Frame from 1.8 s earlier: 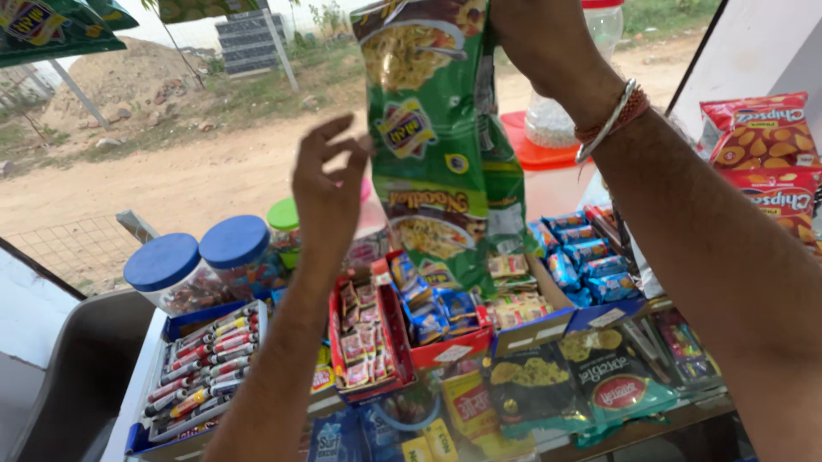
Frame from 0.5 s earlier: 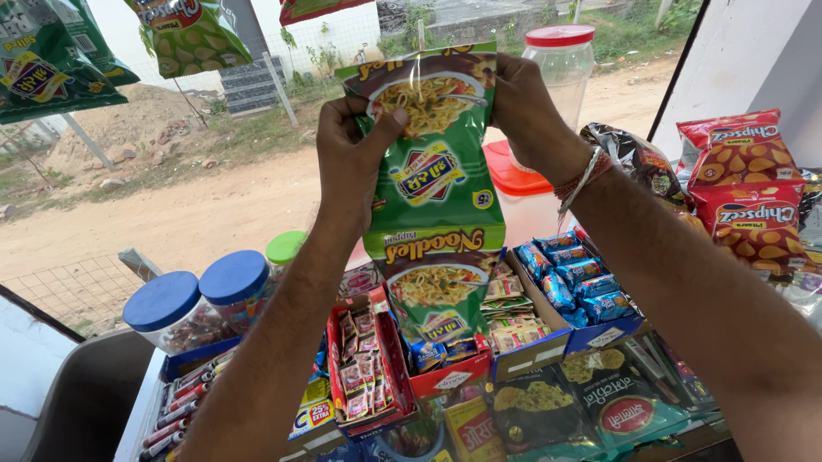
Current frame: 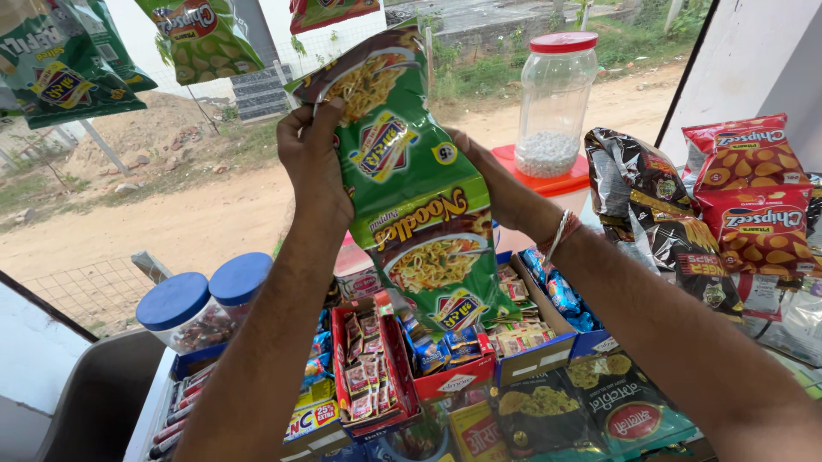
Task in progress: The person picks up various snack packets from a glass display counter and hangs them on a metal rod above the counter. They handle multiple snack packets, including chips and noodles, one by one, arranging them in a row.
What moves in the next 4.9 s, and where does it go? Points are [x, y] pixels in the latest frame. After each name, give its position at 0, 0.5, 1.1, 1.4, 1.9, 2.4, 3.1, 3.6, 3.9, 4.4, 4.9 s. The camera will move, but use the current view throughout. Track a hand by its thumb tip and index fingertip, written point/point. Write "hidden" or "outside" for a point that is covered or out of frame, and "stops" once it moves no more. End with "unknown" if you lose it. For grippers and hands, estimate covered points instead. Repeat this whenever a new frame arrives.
green noodles snack packet strip: [411, 193] [390, 200] [381, 197] [375, 188] [378, 183] [395, 159] outside outside outside outside outside
left hand: [334, 103]/[317, 109] [293, 121]/[274, 130] [283, 128]/[262, 139] [276, 118]/[256, 133] [279, 107]/[257, 120] [286, 47]/[255, 21] [243, 13]/outside outside outside outside outside
right hand: [467, 136]/[422, 137] [438, 220]/[418, 177] [437, 249]/[418, 225] [438, 250]/[433, 259] [459, 223]/[448, 235] [392, 46]/[372, 45] outside outside outside outside outside

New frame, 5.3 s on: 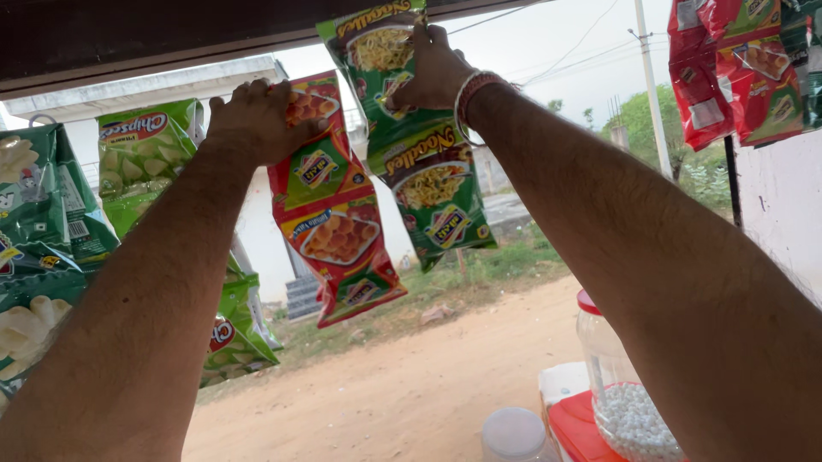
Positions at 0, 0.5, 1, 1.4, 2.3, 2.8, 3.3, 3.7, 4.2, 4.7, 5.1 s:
green noodles snack packet strip: [411, 132] [421, 156] [446, 157] [450, 167] [446, 171] [443, 162] [444, 157] [450, 170] [463, 165] stops
left hand: [323, 128]/[285, 90] [371, 153]/[333, 103] [427, 207]/[395, 167] [472, 243]/[439, 235] [445, 274]/[446, 280] [438, 253]/[446, 261] [458, 243]/[449, 261] [450, 216]/[448, 220] [461, 225]/[455, 230] [471, 229]/[467, 229] [469, 223]/[464, 221]
right hand: [396, 106]/[422, 24] [419, 118]/[470, 51] [476, 151]/[484, 149] [480, 221]/[480, 229] [523, 255]/[522, 248] [497, 254]/[493, 254] [508, 249]/[495, 248] [504, 287]/[499, 289] [479, 298]/[472, 292] [474, 298]/[467, 304] [460, 325]/[451, 326]

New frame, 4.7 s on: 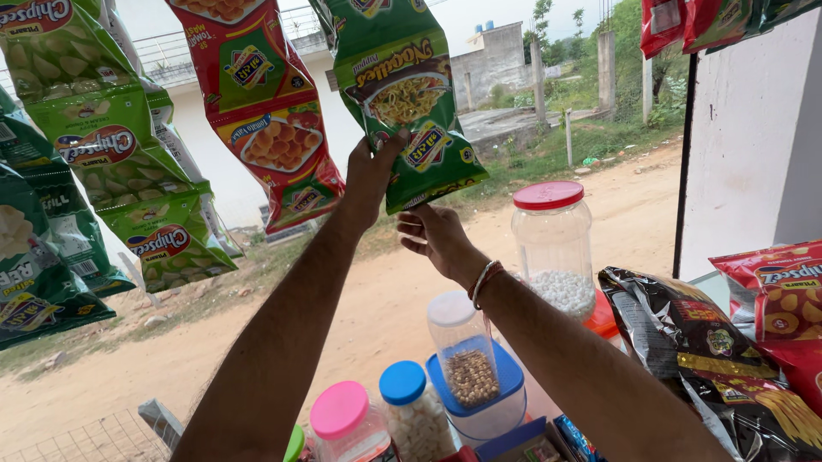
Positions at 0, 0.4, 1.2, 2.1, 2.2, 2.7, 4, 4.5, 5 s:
left hand: [400, 132]/[401, 135] [397, 126]/[397, 126] [418, 206]/[380, 182] outside/[523, 458] outside outside outside outside [768, 421]/[719, 420]
right hand: [412, 206]/[407, 213] [395, 231]/[390, 234] [418, 221]/[413, 224] outside/[528, 442] outside/[552, 461] outside outside outside outside

